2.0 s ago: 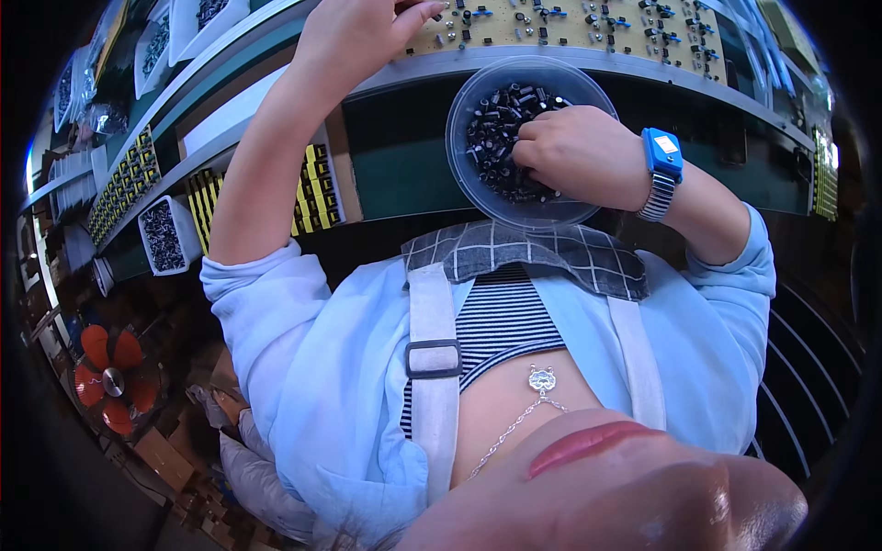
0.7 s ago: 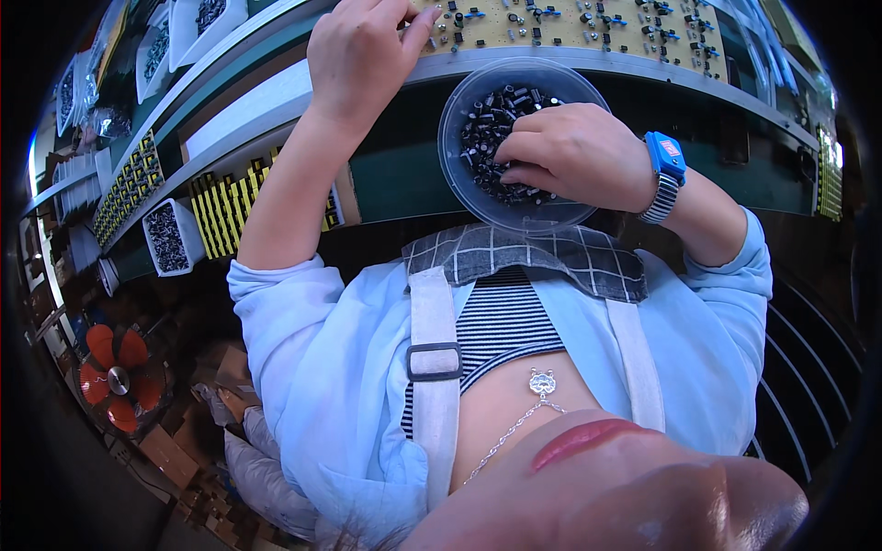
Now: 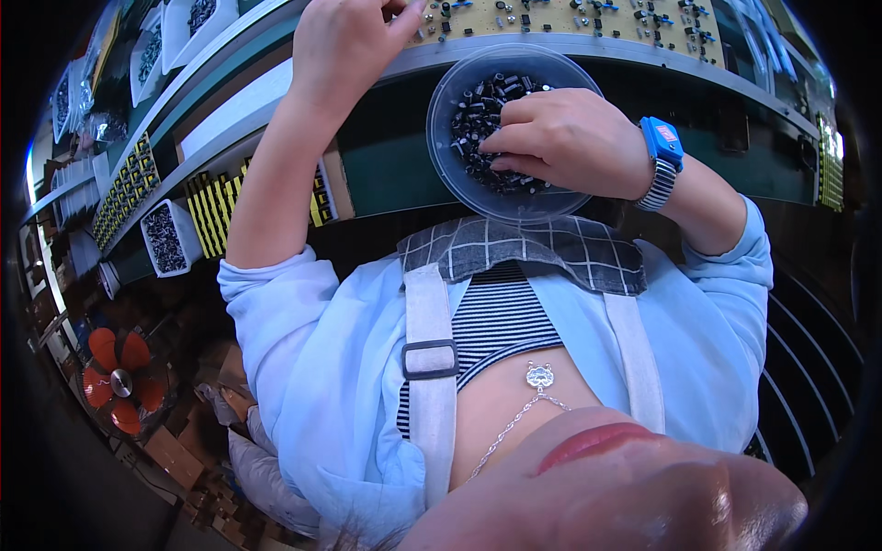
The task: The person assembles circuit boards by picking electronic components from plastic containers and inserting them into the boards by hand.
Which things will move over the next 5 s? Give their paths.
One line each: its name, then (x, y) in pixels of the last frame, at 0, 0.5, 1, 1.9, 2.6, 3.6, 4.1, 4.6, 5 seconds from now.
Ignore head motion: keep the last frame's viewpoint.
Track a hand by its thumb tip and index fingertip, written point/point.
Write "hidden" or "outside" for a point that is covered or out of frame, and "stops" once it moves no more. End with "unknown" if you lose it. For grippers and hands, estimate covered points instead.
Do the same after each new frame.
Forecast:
left hand: (411, 9)/(392, 14) (466, 14)/(458, 4) (506, 163)/(507, 147) (527, 166)/(539, 147) (454, 59)/(463, 39) (419, 30)/(423, 13) (511, 208)/(499, 186) (500, 189)/(506, 177) (501, 183)/(508, 172)
right hand: (505, 166)/(498, 148) (500, 156)/(479, 136) outside outside outside outside outside outside outside

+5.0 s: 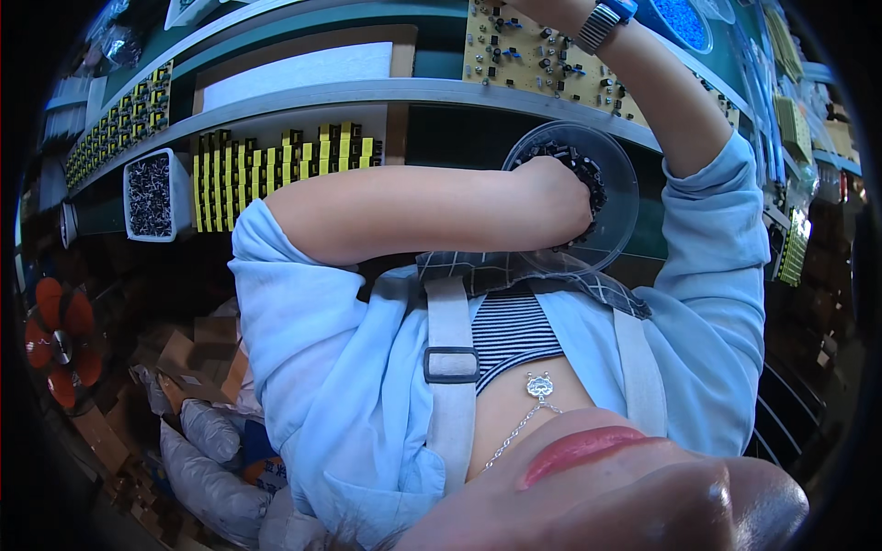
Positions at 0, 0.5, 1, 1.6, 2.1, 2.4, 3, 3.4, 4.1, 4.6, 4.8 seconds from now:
clear round plastic bowl of black capacitors: (572, 193) (572, 193) (572, 193) (572, 193) (572, 193) (572, 193) (572, 193) (567, 196) (657, 51) outside outside
left hand: (542, 228)/(547, 219) (547, 179)/(574, 168) (458, 15)/(453, 13) (470, 19)/(462, 12) (560, 222)/(582, 206) (550, 214)/(552, 211) (558, 215)/(568, 209) (540, 264)/(537, 244) (610, 103)/(627, 103) outside outside
right hand: outside outside (558, 226)/(551, 211) (551, 218)/(542, 200) (505, 26)/(496, 26) (479, 41)/(480, 36) (473, 45)/(497, 37) (587, 32)/(587, 29) (671, 192)/(669, 191) (620, 227)/(624, 229) (616, 222)/(620, 227)

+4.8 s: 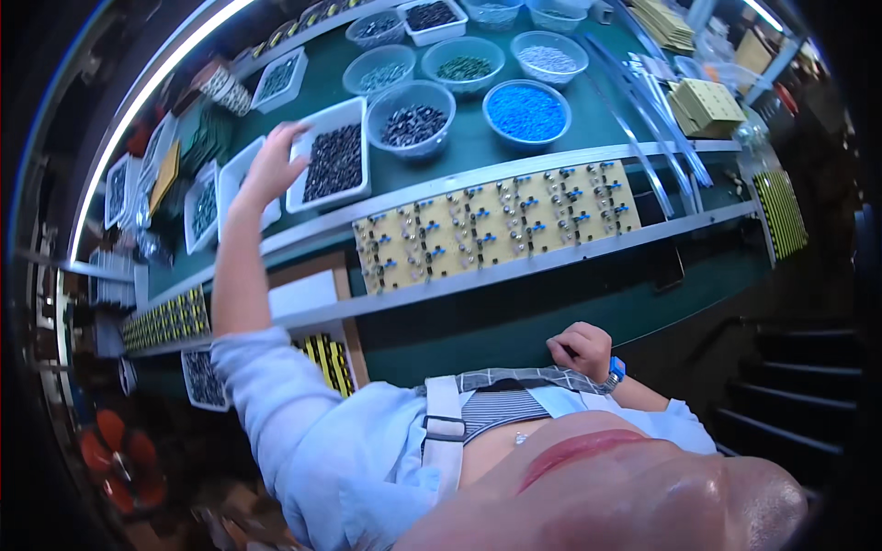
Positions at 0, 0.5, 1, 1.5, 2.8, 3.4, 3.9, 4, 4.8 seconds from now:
white rectangular tray of black capacitors: (248, 186) (245, 181) (272, 208) (473, 378) (448, 350) stops
left hand: (308, 154)/(311, 128) (247, 220)/(245, 210) (227, 284)/(234, 278) (409, 398)/(403, 400) (375, 374)/(394, 365) (468, 370)/(484, 355) (469, 366)/(469, 363) (466, 366)/(466, 363) (391, 281)/(397, 265)
right hand: (554, 341)/(559, 343) (553, 343)/(559, 347) (566, 298)/(564, 288) (503, 372)/(477, 353) (483, 358)/(471, 351) (483, 173)/(487, 166) (475, 182)/(491, 176) (474, 182)/(490, 177) (503, 367)/(490, 352)

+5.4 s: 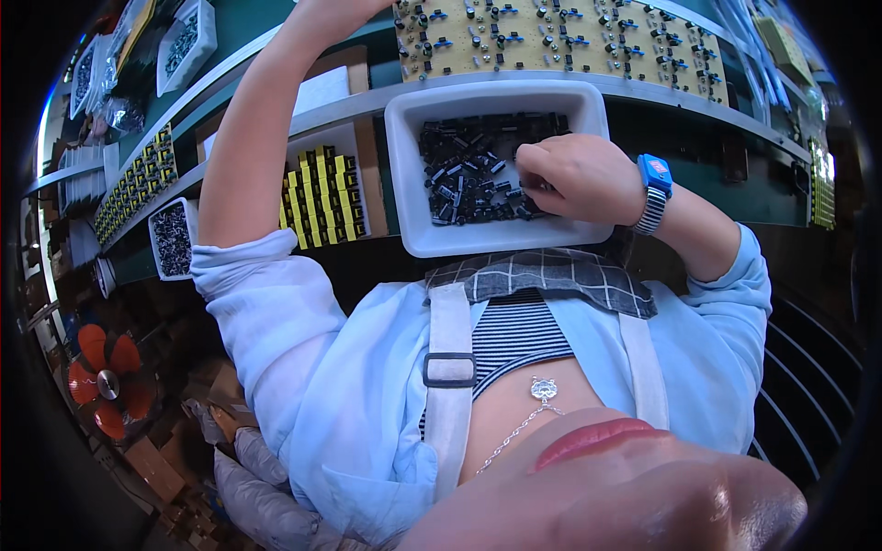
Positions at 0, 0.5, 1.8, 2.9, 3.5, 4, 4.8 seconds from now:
left hand: outside outside (474, 204)/(486, 195) (396, 20)/(398, 19) (412, 15)/(391, 14) (411, 18)/(392, 22) (399, 29)/(399, 13)
right hand: (540, 187)/(537, 177) (532, 192)/(518, 178) (565, 12)/(586, 12) (543, 209)/(543, 194) (530, 202)/(532, 190) (529, 204)/(532, 190) (555, 128)/(544, 111)

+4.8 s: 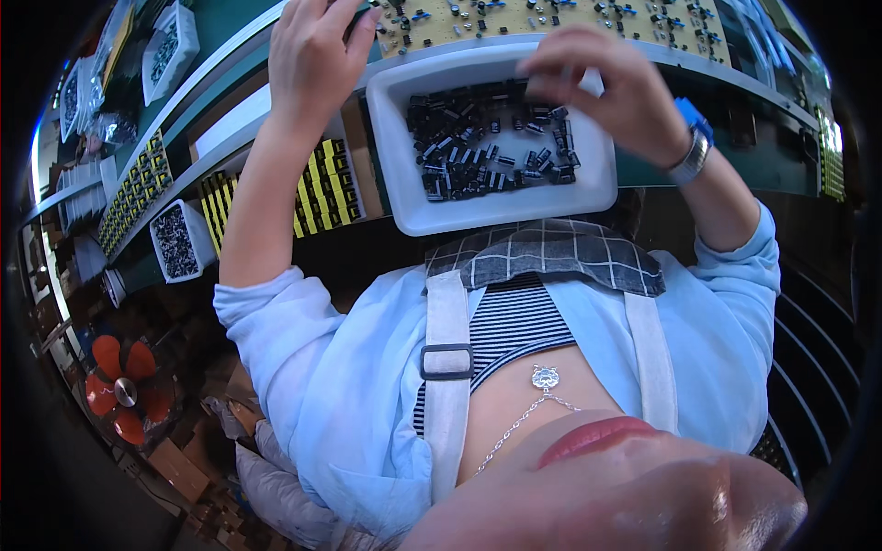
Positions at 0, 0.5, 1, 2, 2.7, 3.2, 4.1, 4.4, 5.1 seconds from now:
left hand: (373, 7)/outside (473, 172)/(488, 161) (464, 163)/(470, 151) (387, 41)/(388, 32) (387, 30)/(385, 23) (397, 29)/(393, 22) (485, 169)/(492, 160) (502, 167)/(511, 151) outside
right hand: (546, 92)/(533, 75) (560, 2)/outside (553, 1)/(573, 1) (548, 133)/(536, 114) (558, 176)/(551, 155) (535, 156)/(522, 140) (486, 3)/outside (488, 3)/outside (548, 138)/(545, 118)

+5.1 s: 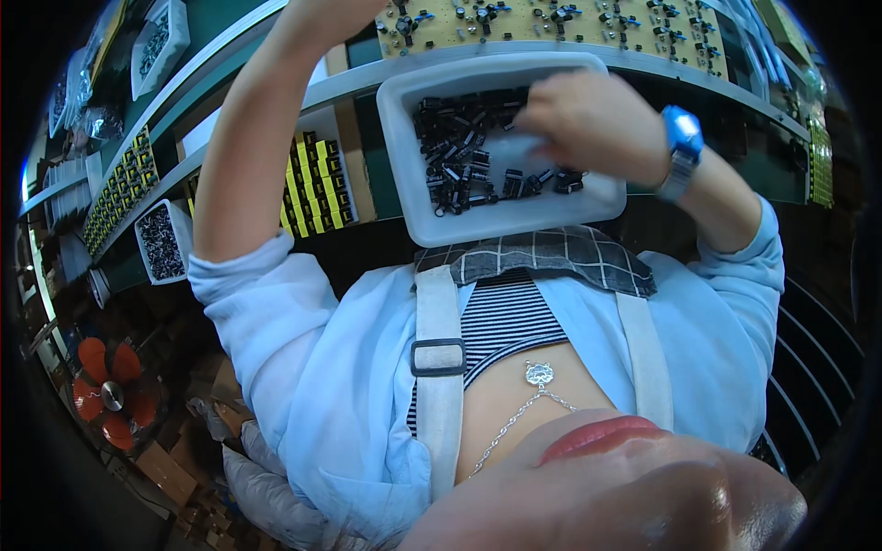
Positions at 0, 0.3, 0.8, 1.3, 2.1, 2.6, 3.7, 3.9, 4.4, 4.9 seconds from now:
left hand: outside outside outside outside outside (509, 174)/(522, 145) outside outside outside outside
right hand: (540, 142)/(537, 122) (550, 173)/(541, 161) (531, 177)/(527, 165) (529, 176)/(525, 162) (526, 177)/(520, 162) outside outside outside (552, 147)/(526, 117) (547, 184)/(540, 161)

